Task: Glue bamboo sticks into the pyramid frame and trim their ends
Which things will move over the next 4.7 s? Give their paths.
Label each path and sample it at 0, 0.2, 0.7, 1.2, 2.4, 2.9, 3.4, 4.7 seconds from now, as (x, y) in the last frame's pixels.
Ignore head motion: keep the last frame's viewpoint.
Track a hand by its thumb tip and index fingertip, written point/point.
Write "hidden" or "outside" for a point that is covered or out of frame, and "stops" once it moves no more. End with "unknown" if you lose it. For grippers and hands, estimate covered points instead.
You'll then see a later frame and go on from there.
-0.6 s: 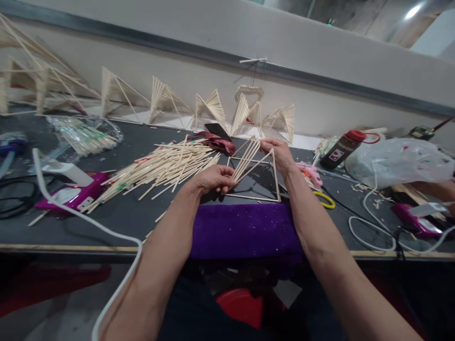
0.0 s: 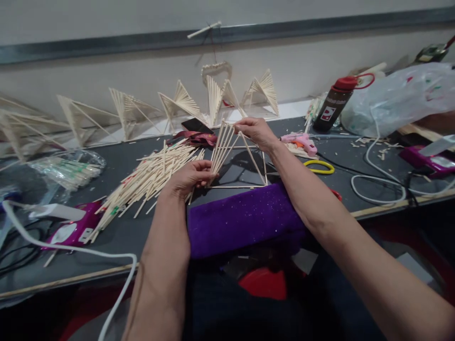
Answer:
left hand: (218, 177)/(218, 171) (218, 177)/(217, 171) (218, 177)/(219, 171) (219, 177)/(221, 172) (223, 178)/(224, 174) (226, 179)/(225, 177) (223, 178)/(227, 173) (229, 151)/(229, 151)
right hand: (234, 127)/(234, 128) (235, 128)/(235, 129) (236, 128)/(234, 128) (237, 129)/(235, 129) (242, 130)/(241, 129) (242, 129)/(241, 129) (243, 129)/(242, 130) (231, 130)/(230, 131)

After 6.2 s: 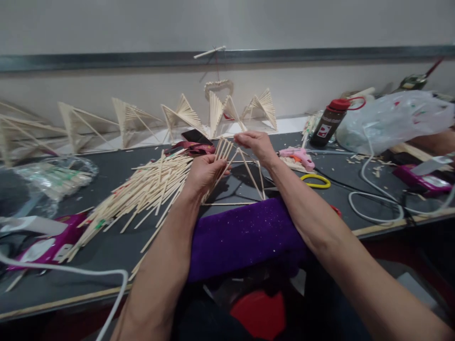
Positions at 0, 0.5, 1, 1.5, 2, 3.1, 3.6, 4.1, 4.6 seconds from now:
pink hot glue gun: (296, 155) (296, 155) (294, 153) (300, 144) (306, 145) (308, 150) (309, 149) (322, 129) (278, 113)
scissors with red and yellow handles: (314, 185) (314, 185) (314, 185) (314, 185) (314, 185) (299, 177) (295, 175) stops
right hand: (238, 134)/(237, 137) (301, 135)/(299, 138) (303, 163)/(307, 166) (302, 152)/(304, 156) (312, 151)/(313, 153) (312, 175)/(314, 175) (315, 156)/(319, 158) (320, 144)/(322, 142) (280, 121)/(278, 127)

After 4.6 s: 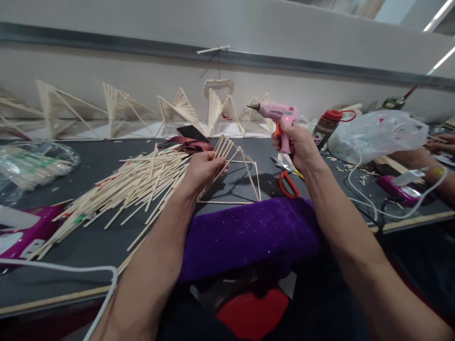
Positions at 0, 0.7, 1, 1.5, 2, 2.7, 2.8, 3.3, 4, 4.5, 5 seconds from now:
pink hot glue gun: (280, 117) (264, 140) (262, 142) (261, 142) (262, 142) (261, 143) (261, 143) (297, 153) (298, 164) (299, 172) (299, 172)
right hand: (281, 124)/(278, 130) (265, 147)/(264, 153) (263, 150)/(263, 157) (263, 149)/(262, 158) (263, 149)/(263, 157) (261, 150)/(262, 158) (262, 149)/(264, 157) (296, 155)/(301, 161) (253, 146)/(251, 146) (235, 144)/(232, 143) unknown

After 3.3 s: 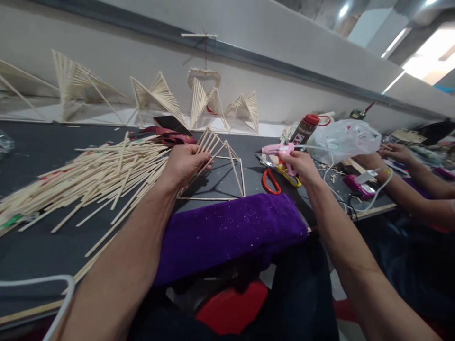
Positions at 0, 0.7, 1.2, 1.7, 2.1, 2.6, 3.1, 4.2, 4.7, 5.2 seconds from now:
pink hot glue gun: (280, 152) (280, 162) (281, 171) stops
left hand: (213, 156)/(211, 159) (213, 157)/(212, 161) (212, 157)/(212, 160) (213, 158)/(212, 160) (212, 158)/(212, 161) (212, 158)/(211, 161) (212, 157)/(212, 161) (213, 166)/(214, 166) (212, 169)/(212, 172) (213, 169)/(212, 171)
right hand: (279, 154)/(283, 160) (239, 143)/(237, 143) (220, 139)/(217, 138) unknown

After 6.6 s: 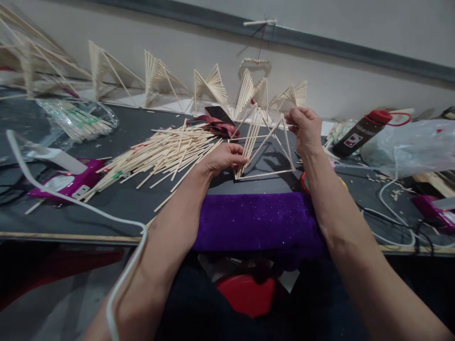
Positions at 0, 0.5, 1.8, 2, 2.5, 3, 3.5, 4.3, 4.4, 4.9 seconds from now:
pink hot glue gun: (331, 171) (331, 171) (331, 171) (331, 171) (331, 171) (320, 168) (322, 169) (294, 184) (288, 189) (274, 197)
left hand: (249, 163)/(248, 162) (254, 164)/(252, 164) (256, 161)/(254, 164) (256, 161)/(254, 164) (257, 161)/(252, 165) (257, 160)/(254, 163) (258, 161)/(255, 163) (258, 162)/(254, 165) (259, 163)/(256, 165) (260, 166)/(258, 167)
right hand: (293, 109)/(291, 113) (264, 145)/(269, 159) (256, 167)/(257, 175) (256, 167)/(257, 174) (257, 165)/(261, 174) (328, 160)/(331, 171) (324, 173)/(329, 181) (290, 202)/(288, 192) (287, 204)/(284, 190) (282, 207)/(277, 187)

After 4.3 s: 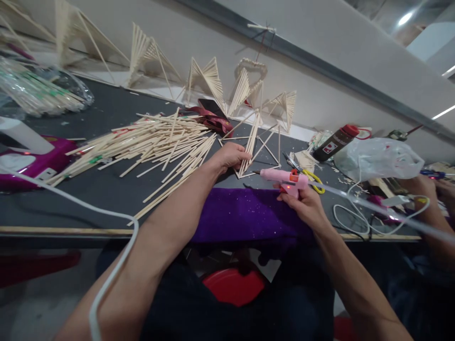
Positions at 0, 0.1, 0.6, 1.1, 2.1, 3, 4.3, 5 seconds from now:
pink hot glue gun: (287, 180) (282, 184) (269, 191) (267, 190) hidden (307, 160) (312, 170) (312, 170)
right hand: (282, 196)/(279, 188) (278, 198)/(276, 186) (274, 201)/(271, 183) (273, 199)/(268, 183) unknown

